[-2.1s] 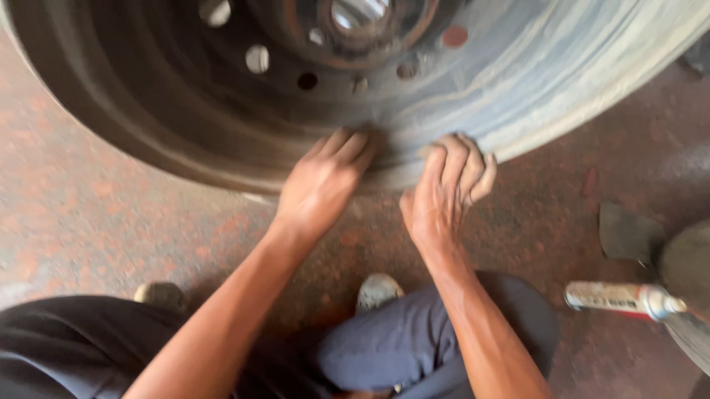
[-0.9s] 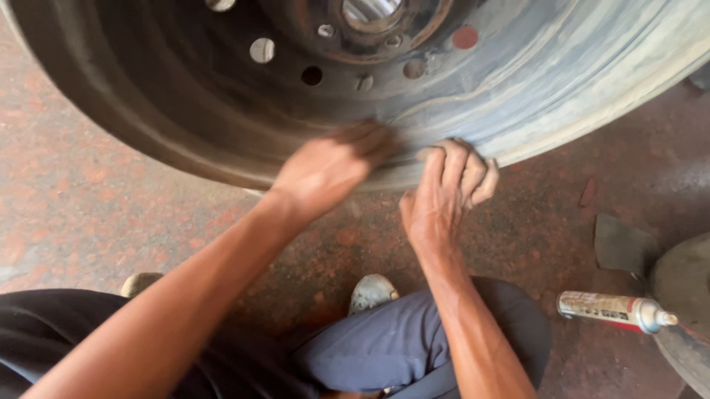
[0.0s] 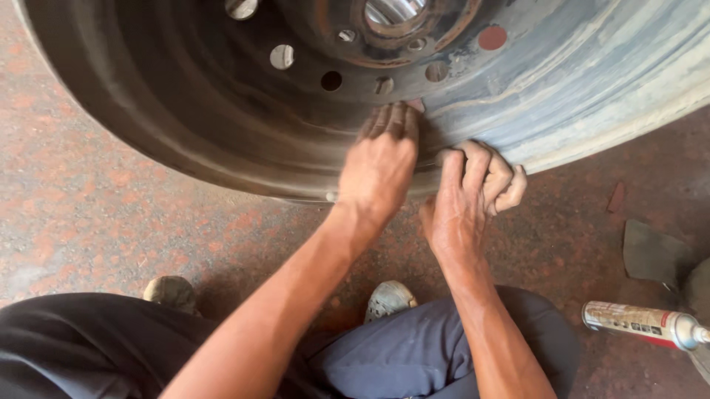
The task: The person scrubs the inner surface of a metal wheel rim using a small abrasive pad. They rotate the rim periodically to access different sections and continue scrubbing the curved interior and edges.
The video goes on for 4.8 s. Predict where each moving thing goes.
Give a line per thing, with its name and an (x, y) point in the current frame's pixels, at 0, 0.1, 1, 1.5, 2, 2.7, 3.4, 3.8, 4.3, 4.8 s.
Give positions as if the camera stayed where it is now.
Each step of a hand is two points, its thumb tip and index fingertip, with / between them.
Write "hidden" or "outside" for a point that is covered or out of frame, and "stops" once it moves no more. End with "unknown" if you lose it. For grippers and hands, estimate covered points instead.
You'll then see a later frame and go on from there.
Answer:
left hand: (378, 164)/(381, 158) (377, 161)/(382, 155) (306, 169)/(326, 137) (338, 156)/(359, 142) (345, 155)/(373, 137) (354, 160)/(373, 140) (429, 146)/(439, 122) (433, 144)/(454, 113) (437, 146)/(460, 116) (436, 142)/(453, 120)
right hand: (443, 190)/(442, 157) (443, 194)/(442, 159) (448, 190)/(439, 161) (446, 189)/(436, 160) (445, 191)/(435, 160) (441, 192)/(437, 159) (433, 177)/(444, 149) (438, 190)/(444, 159) (428, 182)/(449, 150) (437, 185)/(446, 154)

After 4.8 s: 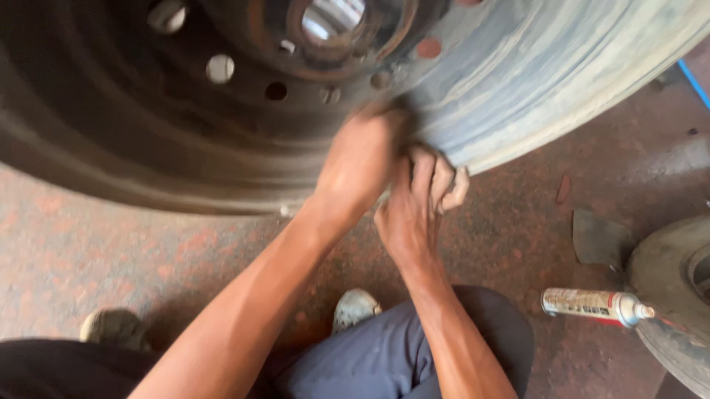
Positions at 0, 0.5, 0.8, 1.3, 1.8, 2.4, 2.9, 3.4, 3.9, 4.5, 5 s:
left hand: (387, 152)/(402, 129) (400, 149)/(411, 127) (379, 152)/(401, 122) (359, 174)/(380, 146) (316, 181)/(342, 149) (359, 170)/(379, 141) (364, 168)/(382, 139) (327, 179)/(334, 167) (358, 178)/(338, 148) (352, 163)/(331, 180) (285, 174)/(303, 153)
right hand: (394, 193)/(399, 163) (388, 192)/(396, 163) (397, 198)/(397, 166) (399, 200)/(396, 166) (404, 200)/(389, 173) (397, 201)/(394, 170) (393, 201)/(392, 169) (397, 200)/(386, 172) stops

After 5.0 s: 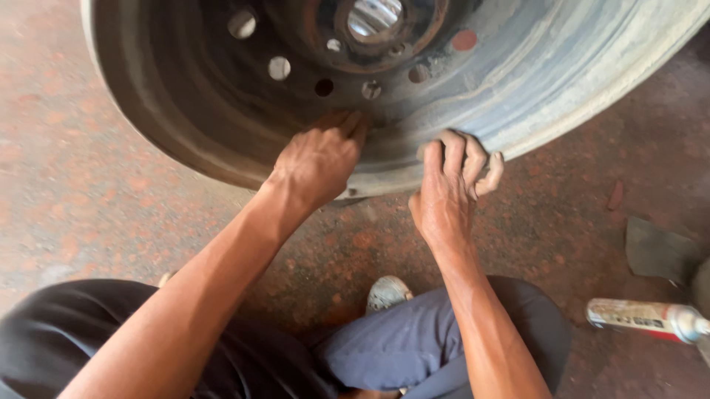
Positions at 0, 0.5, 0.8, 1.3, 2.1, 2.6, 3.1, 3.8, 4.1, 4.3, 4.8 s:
left hand: (333, 154)/(349, 136) (342, 136)/(348, 140) (353, 138)/(359, 134) (372, 166)/(378, 159) (355, 163)/(355, 174) (342, 191)/(364, 178) (339, 186)/(359, 172) (374, 183)/(384, 172) (358, 190)/(363, 181) (351, 192)/(364, 172) (347, 190)/(358, 169)

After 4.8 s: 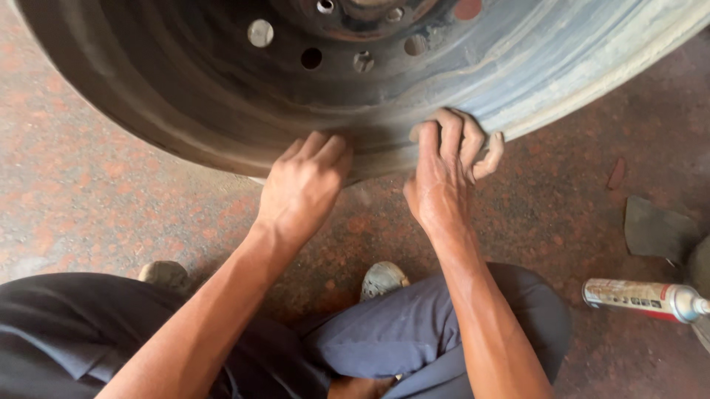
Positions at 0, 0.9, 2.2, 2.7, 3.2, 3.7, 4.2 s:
small reddish abrasive pad: hidden hidden hidden hidden (363, 134) (378, 133) (382, 137)
left hand: (337, 179)/(347, 156) (343, 169)/(356, 149) (391, 142)/(404, 118) (411, 132)/(422, 105) (358, 131)/(359, 111) (361, 131)/(365, 129) (357, 136)/(366, 119)
right hand: (426, 176)/(418, 137) (432, 165)/(433, 139) (431, 175)/(434, 141) (421, 174)/(432, 139) (423, 179)/(421, 141) (388, 142)/(390, 126) (401, 143)/(399, 129)

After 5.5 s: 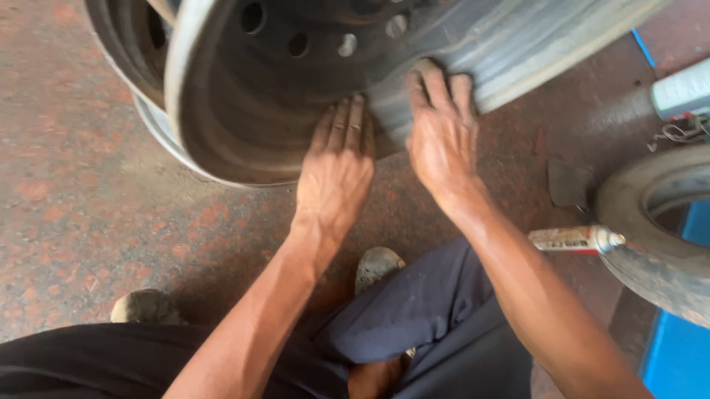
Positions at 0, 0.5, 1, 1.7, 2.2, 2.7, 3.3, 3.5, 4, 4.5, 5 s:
large grey steel wheel rim: (372, 47) (377, 43) (378, 45) (373, 28) (377, 24) (380, 23) (375, 26) (375, 25) (373, 24) (374, 26) (376, 32)
left hand: (351, 155)/(362, 110) (351, 153)/(359, 109) (347, 160)/(355, 112) (344, 156)/(354, 111) (328, 166)/(338, 124) (317, 166)/(334, 127) (328, 175)/(328, 134) (326, 171)/(331, 133) (328, 180)/(326, 136) (334, 175)/(330, 134) (330, 173)/(332, 136)
right hand: (423, 126)/(414, 80) (420, 122)/(410, 78) (422, 129)/(415, 72) (423, 140)/(421, 73) (430, 136)/(429, 71) (414, 146)/(412, 83) (406, 146)/(405, 81) (393, 151)/(380, 94) (404, 140)/(385, 88) (413, 132)/(403, 82) (426, 135)/(410, 82)

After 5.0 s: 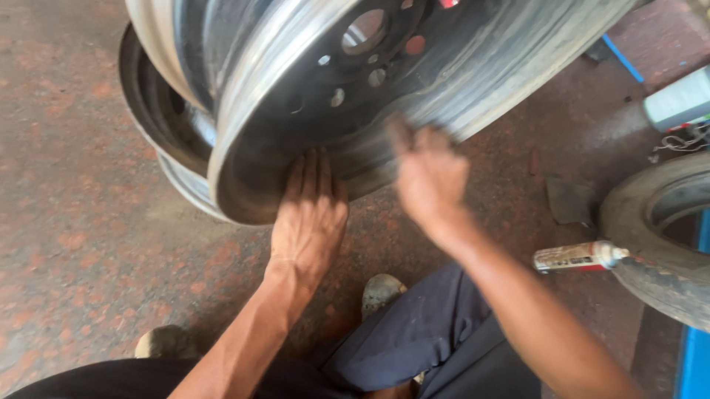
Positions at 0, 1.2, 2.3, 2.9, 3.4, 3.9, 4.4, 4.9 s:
large grey steel wheel rim: (358, 78) (355, 77) (362, 73) (359, 69) (354, 77) (365, 71) (369, 63) (367, 48)
small reddish abrasive pad: hidden hidden hidden hidden hidden hidden (426, 112) (421, 126)
left hand: (328, 202)/(328, 168) (326, 199)/(324, 174) (327, 197)/(330, 171) (330, 204)/(329, 174) (327, 217)/(320, 172) (317, 215)/(321, 171) (222, 138)/(199, 127) (180, 95)/(111, 44)
right hand: (414, 160)/(394, 115) (390, 138)/(378, 102) (396, 127)/(387, 85) (378, 147)/(356, 112) (352, 164)/(334, 129) (352, 162)/(339, 147) (437, 138)/(431, 98) (429, 153)/(425, 112)

